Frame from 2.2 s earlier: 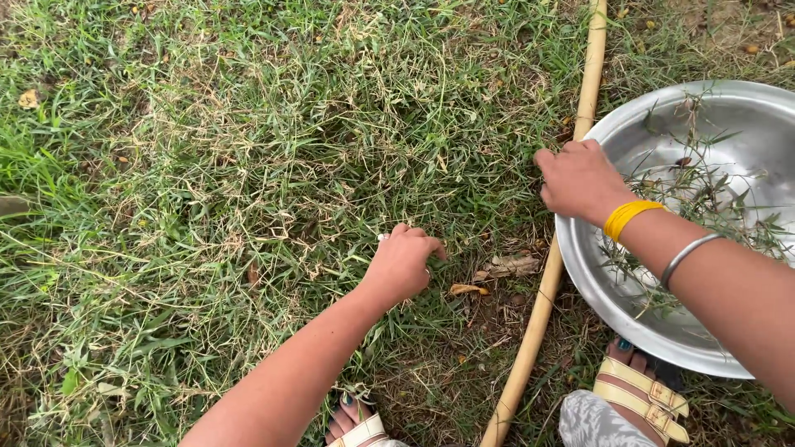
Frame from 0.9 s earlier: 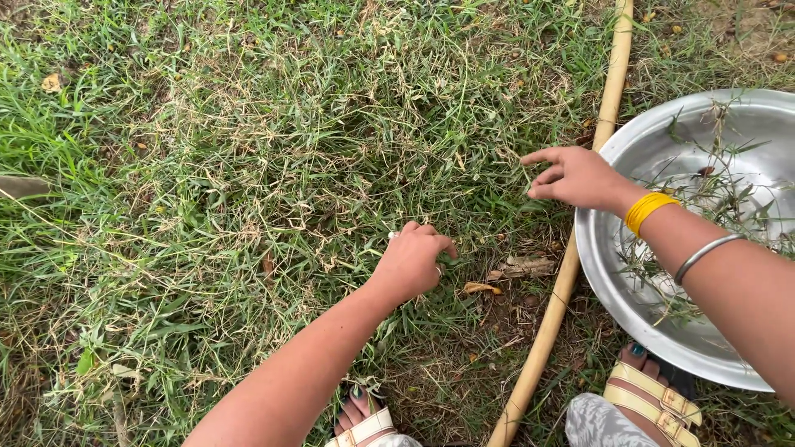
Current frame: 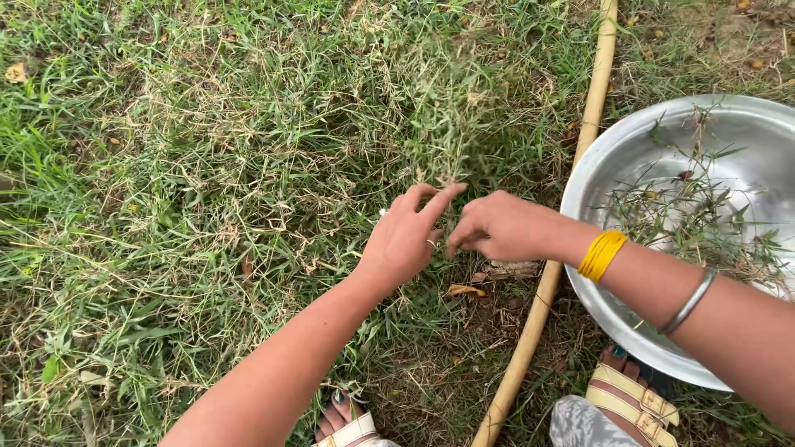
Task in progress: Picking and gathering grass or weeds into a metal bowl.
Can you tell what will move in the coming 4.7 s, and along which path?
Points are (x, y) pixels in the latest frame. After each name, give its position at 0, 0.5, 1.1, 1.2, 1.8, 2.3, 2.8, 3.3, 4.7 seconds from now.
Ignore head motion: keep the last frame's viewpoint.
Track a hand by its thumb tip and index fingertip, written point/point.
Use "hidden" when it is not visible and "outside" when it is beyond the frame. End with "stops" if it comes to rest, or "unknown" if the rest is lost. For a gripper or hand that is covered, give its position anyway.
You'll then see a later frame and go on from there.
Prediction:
thin green grass sprig: (455, 205) (454, 198) (443, 264) (448, 270) (469, 264) (471, 220) (472, 227) (493, 185) (502, 193)
tangled grass clump with a long pale stem: (447, 112) (437, 124) (436, 138) (436, 140) (435, 142) (442, 144) (453, 151) (437, 161) (444, 154)
left hand: (435, 237)/(458, 187) (426, 230)/(432, 195) (405, 221)/(431, 194) (399, 224)/(428, 196) (404, 220)/(433, 185) (435, 234)/(437, 198) (436, 247)/(448, 220) (415, 242)/(393, 222) (437, 225)/(431, 220)
right hand: (471, 247)/(450, 252) (488, 217)/(470, 212) (487, 328)/(469, 335) (499, 334)/(478, 340) (490, 266)/(476, 244) (482, 226)/(484, 226) (495, 226)/(486, 220) (535, 172)/(529, 168) (563, 125)/(570, 136)

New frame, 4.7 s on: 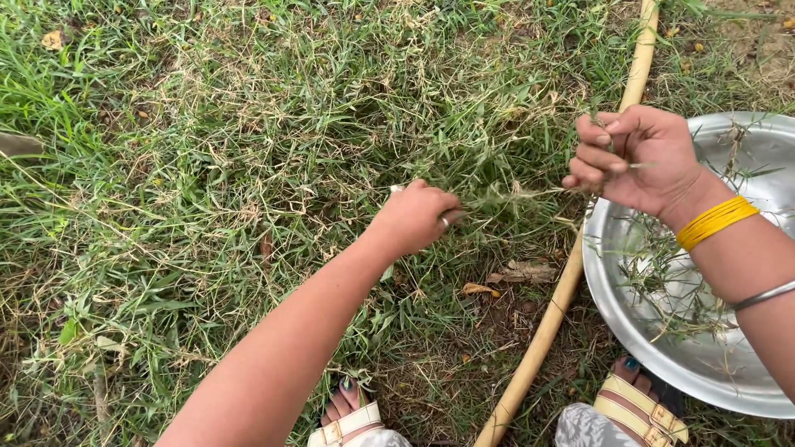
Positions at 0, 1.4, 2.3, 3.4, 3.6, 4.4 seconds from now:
thin green grass sprig: (534, 194) (502, 199) (511, 204) (504, 214) (495, 214) (502, 191)
tangled grass clump with a long pale stem: (478, 149) (508, 128) (388, 115) (391, 100) (391, 108) (391, 108)
left hand: (461, 220)/(455, 215) (451, 201)/(464, 188) (378, 167)/(370, 133) (415, 147)/(385, 100) (457, 163)/(459, 155) (471, 183)/(472, 157)
right hand: (606, 128)/(612, 140) (526, 195)/(548, 214) (566, 167)/(593, 184) (529, 184)/(507, 197) (526, 195)/(500, 205) (530, 169)/(524, 180)

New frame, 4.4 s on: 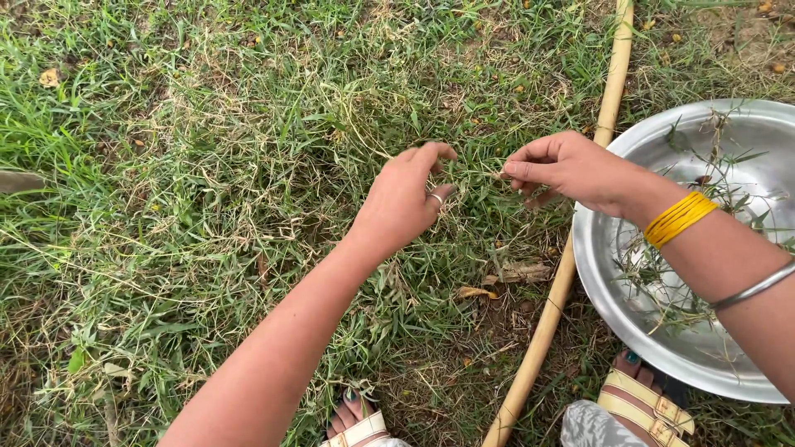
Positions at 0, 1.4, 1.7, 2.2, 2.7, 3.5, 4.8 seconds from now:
thin green grass sprig: (484, 192) (503, 193) (501, 196) (477, 183) (490, 191) (483, 175) (477, 184)
left hand: (451, 188)/(450, 162) (508, 206)/(505, 200) (495, 217)/(500, 222) (465, 179)/(474, 178) (479, 203)/(484, 213) (487, 191)/(476, 213) (465, 184)/(470, 193)
right hand: (509, 169)/(505, 181) (499, 147)/(499, 141) (507, 153)/(506, 154) (484, 192)/(470, 202) (500, 175)/(499, 180) (485, 165)/(484, 160) (519, 195)/(505, 194)

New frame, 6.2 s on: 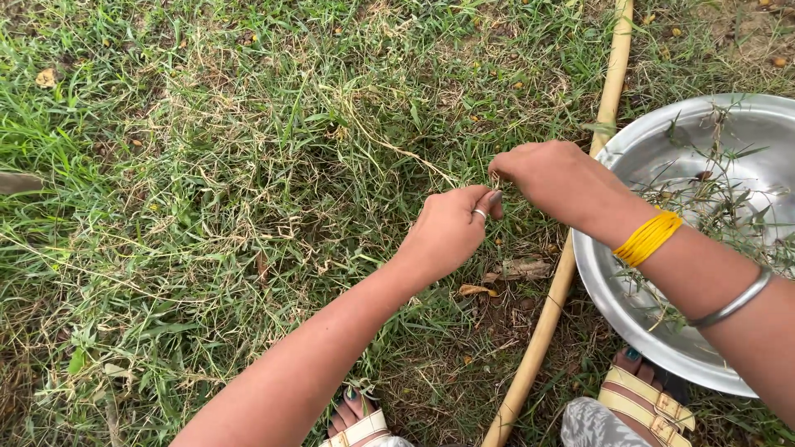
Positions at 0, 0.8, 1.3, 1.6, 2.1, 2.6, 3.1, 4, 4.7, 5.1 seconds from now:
thin green grass sprig: (497, 189) (515, 185) (522, 224) (517, 227) (516, 238) (541, 227) (710, 240) hidden hidden hidden
left hand: (491, 196)/(493, 215) (504, 204)/(504, 205) (534, 192)/(548, 214) (493, 163)/(524, 163) (488, 162)/(483, 133) (529, 151)/(545, 164) (591, 258)/(565, 224) (411, 296)/(413, 282) (411, 295)/(419, 286) (432, 293)/(441, 283)
right hand: (511, 185)/(500, 176) (515, 162)/(513, 155) (606, 138)/(598, 142) (525, 164)/(517, 173) (492, 202)/(478, 200) (544, 197)/(537, 203) outside (545, 275)/(541, 259) (519, 300)/(515, 285) (508, 317)/(505, 303)

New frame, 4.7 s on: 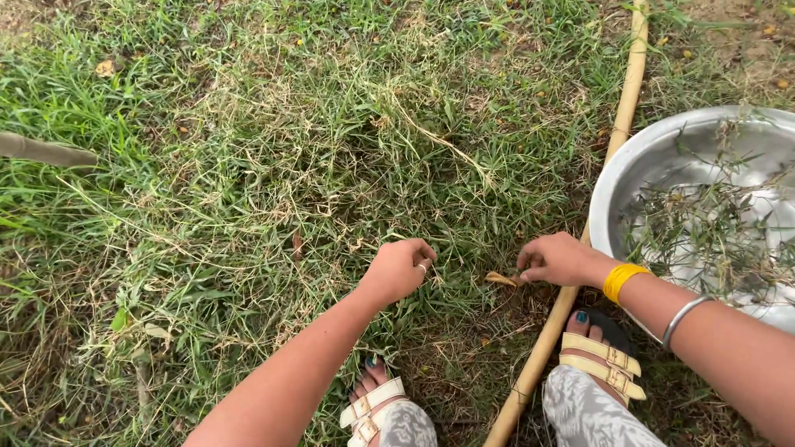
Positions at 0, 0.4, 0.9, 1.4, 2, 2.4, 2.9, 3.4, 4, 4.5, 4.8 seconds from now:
broad-leaved green weed sprig: hidden hidden hidden (466, 238) (462, 242) (476, 233) (467, 241) (464, 231) (462, 214) (496, 220) (481, 234)
left hand: (424, 265)/(432, 258) (443, 263)/(452, 256) (440, 238)/(442, 228) (462, 271)/(455, 262) (504, 297)/(505, 289) (441, 252)/(443, 233) (440, 241)/(442, 240) (417, 244)/(434, 225) (445, 211)/(439, 207) (485, 209)/(482, 202) (456, 207)/(449, 204)
right hand: (524, 278)/(521, 265) (513, 292)/(511, 280) (497, 281)/(504, 269) (499, 240)/(503, 240) (475, 245)/(477, 257) (532, 206)/(524, 208) (507, 224)/(508, 224) (489, 243)/(496, 238) (484, 239)/(487, 232) (476, 230)/(468, 217) (479, 222)/(468, 226)

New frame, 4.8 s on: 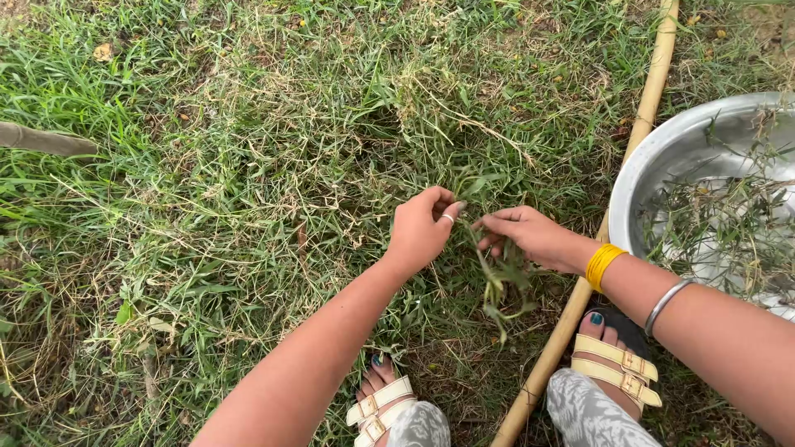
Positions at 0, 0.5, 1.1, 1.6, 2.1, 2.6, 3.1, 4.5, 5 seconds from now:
broad-leaved green weed sprig: (487, 236) (479, 218) (524, 226) (487, 216) (512, 174) (485, 214) (555, 150) (506, 177) (489, 199)
left hand: (461, 208)/(453, 205) (465, 212)/(457, 212) (511, 256)/(500, 254) (462, 230)/(457, 220) (378, 229)/(387, 220) (400, 228)/(415, 218) (373, 246)/(382, 234) (465, 178)/(468, 187) (473, 190)/(480, 187)
right hand: (485, 223)/(473, 227) (477, 233)/(481, 224) (527, 206)/(543, 201) (532, 226)/(514, 227) (568, 156)/(567, 175) (526, 211)/(560, 217) (628, 118)/(666, 142) (533, 163)/(518, 163) (501, 178)/(492, 180)

